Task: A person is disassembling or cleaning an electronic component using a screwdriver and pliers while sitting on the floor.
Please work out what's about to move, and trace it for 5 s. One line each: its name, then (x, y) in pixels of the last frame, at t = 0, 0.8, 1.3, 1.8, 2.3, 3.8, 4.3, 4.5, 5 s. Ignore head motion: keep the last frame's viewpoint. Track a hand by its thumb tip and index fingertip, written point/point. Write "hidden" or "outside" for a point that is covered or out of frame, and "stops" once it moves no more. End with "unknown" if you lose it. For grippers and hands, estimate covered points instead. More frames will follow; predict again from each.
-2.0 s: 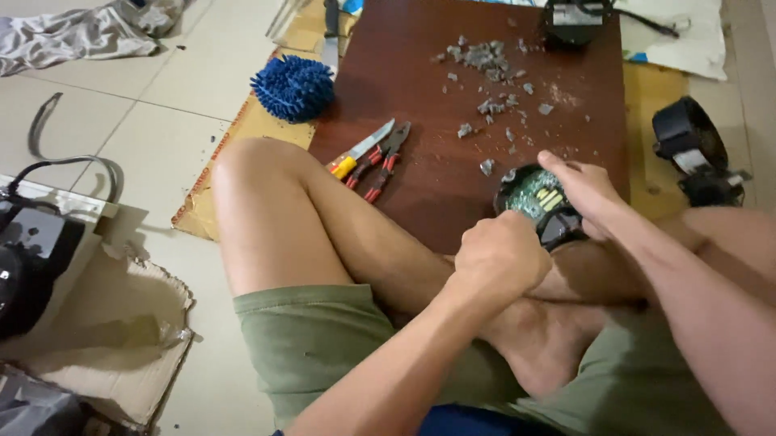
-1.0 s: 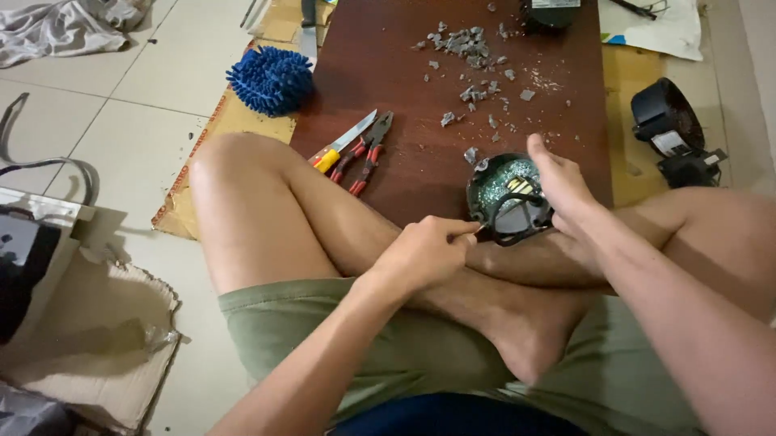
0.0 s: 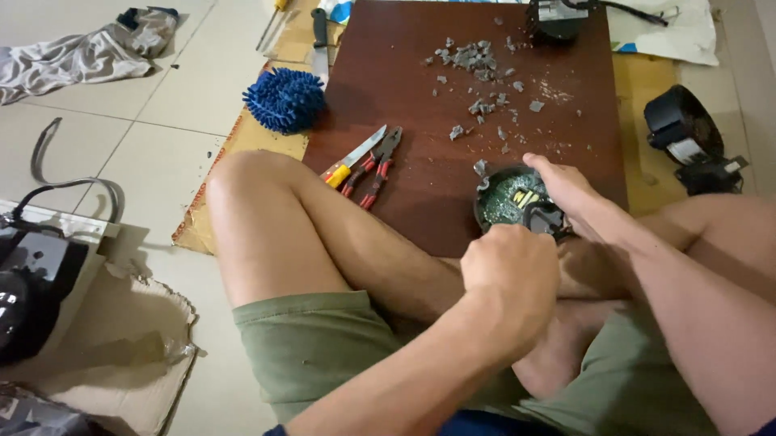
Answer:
round black motor housing with green circuit board: (519, 203) (517, 208) (528, 200) (529, 204) (521, 204) (535, 172) (531, 203) (533, 203) (535, 193)
screwdriver with blue handle: (507, 244) (516, 262) (517, 255) (519, 248) hidden hidden (495, 229) (502, 226) (508, 229)
left hand: (529, 271)/(530, 270) (519, 269)/(519, 247) (517, 259)/(516, 244) (518, 248)/(519, 239) (582, 268)/(569, 267) (575, 226)/(552, 239) (488, 232)/(475, 240) (489, 229)/(479, 241) (532, 235)/(520, 247)
right hand: (514, 155)/(536, 177) (514, 151)/(540, 162) (530, 142)/(559, 177) (526, 146)/(550, 173) (535, 168)/(560, 163) (573, 137)/(557, 162) (531, 198)/(575, 180) (540, 218)/(582, 178) (545, 202)/(584, 176)

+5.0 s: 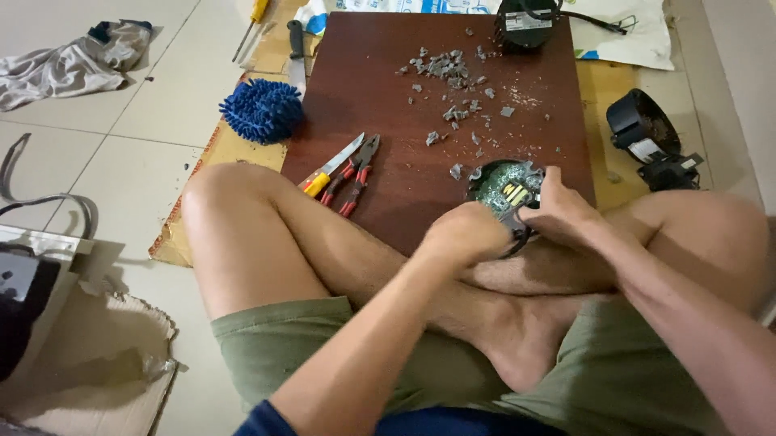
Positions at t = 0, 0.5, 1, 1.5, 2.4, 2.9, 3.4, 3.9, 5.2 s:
round black motor housing with green circuit board: (507, 195) (502, 204) (501, 200) (501, 200) (499, 200) (499, 200) (500, 195) (500, 201) (484, 204)
screwdriver with blue handle: (481, 230) (487, 234) (486, 227) (471, 243) (477, 234) (485, 222) hidden hidden (467, 242)
left hand: (502, 234)/(493, 246) (481, 249)/(477, 250) (485, 235)/(488, 236) (460, 260)/(463, 259) (461, 259)/(472, 246) (472, 259)/(473, 250) (488, 243)/(494, 254) (460, 245)/(465, 252) (458, 253)/(468, 264)
right hand: (517, 203)/(552, 177) (519, 214)/(541, 172) (509, 208)/(534, 168) (507, 205)/(530, 178) (507, 204)/(521, 181) (509, 200)/(521, 185) (509, 203)/(522, 177) (515, 201)/(527, 179) (515, 177)/(509, 178)

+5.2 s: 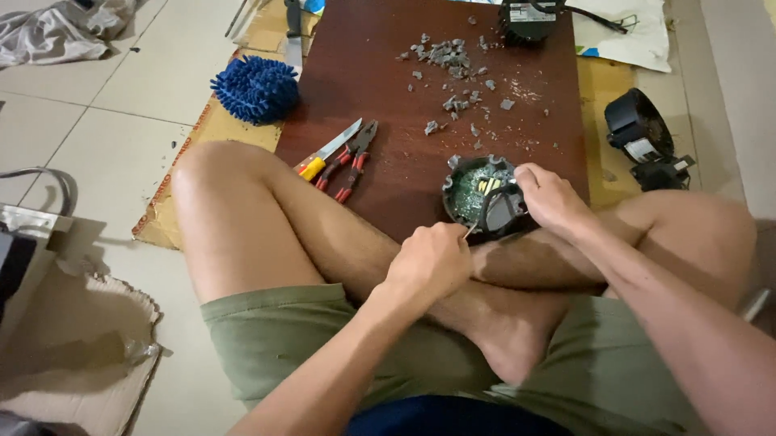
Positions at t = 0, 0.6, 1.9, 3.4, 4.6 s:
round black motor housing with green circuit board: (484, 196) (502, 186) (501, 189) (505, 186) (511, 173)
screwdriver with blue handle: (467, 234) (463, 230) (496, 224) hidden (478, 205)
left hand: (459, 244)/(467, 256) (466, 253)/(466, 240) (490, 232)/(499, 224) (466, 208)/(491, 203) (476, 211)/(458, 218)
right hand: (518, 170)/(510, 172) (515, 192)/(519, 182) (514, 195)/(523, 179) (518, 191)/(531, 164) (527, 177)/(542, 163)

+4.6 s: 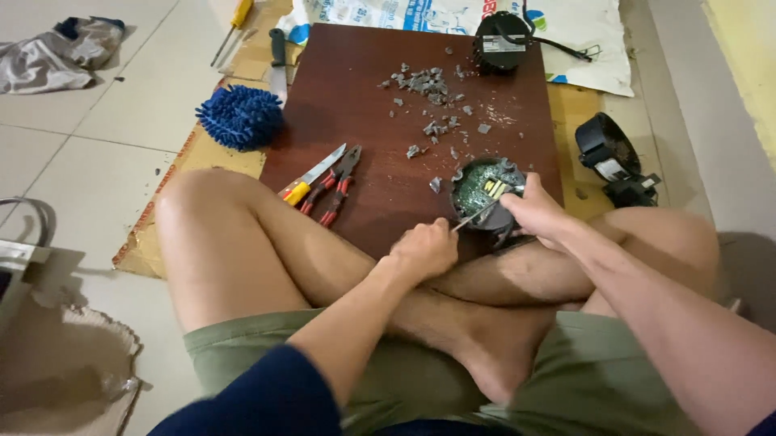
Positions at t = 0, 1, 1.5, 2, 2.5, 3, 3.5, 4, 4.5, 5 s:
round black motor housing with green circuit board: (489, 195) (488, 199) (480, 206) (478, 216) (472, 222) (469, 222) (474, 220) (483, 212) (492, 205) (490, 208)
screwdriver with blue handle: (458, 226) (460, 217) (446, 228) (457, 248) (448, 256) (443, 257) hidden hidden hidden hidden
left hand: (457, 232)/(440, 239) (448, 224)/(435, 234) (438, 242)/(432, 242) (453, 265)/(448, 283) (445, 268)/(455, 253) (427, 265)/(449, 254) (452, 253)/(455, 254) (475, 276)/(478, 282) (478, 267)/(478, 254) (470, 257)/(481, 250)
right hand: (503, 198)/(517, 185) (497, 198)/(511, 184) (492, 191)/(513, 191) (485, 209)/(493, 192) (474, 176)/(483, 199) (475, 177)/(485, 186) (475, 174)/(484, 182) (502, 171)/(504, 185) (525, 171)/(518, 189) (517, 171)/(517, 187)

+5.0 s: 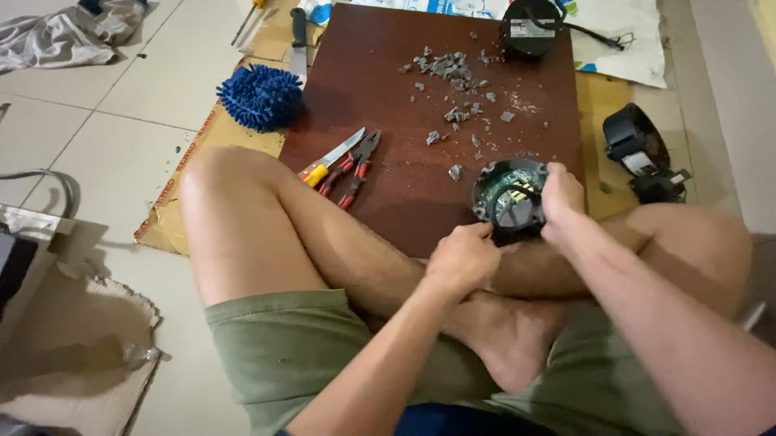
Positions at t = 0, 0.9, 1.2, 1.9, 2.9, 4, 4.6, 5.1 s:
round black motor housing with green circuit board: (510, 199) (498, 191) (507, 189) (494, 197) (515, 200) (526, 200) (530, 195) (531, 177)
screwdriver with blue handle: hidden (455, 210) hidden hidden (489, 239) hidden (482, 218) (480, 193)
left hand: (490, 246)/(501, 240) (448, 218)/(454, 211) (475, 206)/(482, 205) (485, 240)/(486, 247) (470, 255)/(484, 255) (483, 223)/(478, 232) (473, 216)/(444, 227) (460, 203)/(451, 216)
right hand: (541, 162)/(539, 178) (516, 149)/(533, 168) (544, 156)/(552, 179) (484, 156)/(485, 163) (533, 153)/(535, 160) (524, 150)/(546, 155) (547, 153)/(551, 168) (547, 151)/(557, 174)

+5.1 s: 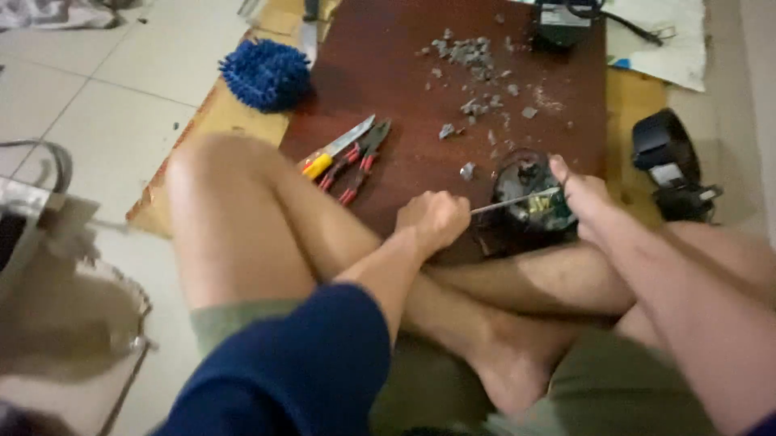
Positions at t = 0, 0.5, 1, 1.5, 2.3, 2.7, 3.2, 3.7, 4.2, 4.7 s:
round black motor housing with green circuit board: (533, 194) (540, 203) (537, 196) (519, 207) (518, 208) (519, 209) (510, 200) (509, 184) stops
screwdriver with blue handle: (480, 210) (475, 225) (469, 252) (492, 239) (481, 259) (477, 259) (447, 237) (421, 210) (427, 215) (429, 221)
left hand: (460, 221)/(450, 232) (464, 241)/(460, 233) (456, 267)/(464, 256) (478, 261)/(487, 246) (468, 280)/(478, 268) (465, 279)/(475, 269) (441, 248)/(446, 236) (403, 236)/(401, 224) (409, 232)/(403, 242) (407, 243)/(405, 247)
right hand: (550, 168)/(559, 190) (565, 181)/(567, 194) (552, 202)/(576, 167) (536, 219)/(552, 184) (539, 221)/(556, 185) (541, 221)/(555, 186) (528, 218)/(540, 223) (529, 199)/(557, 189) (495, 222)/(503, 199) (499, 228)/(504, 193)

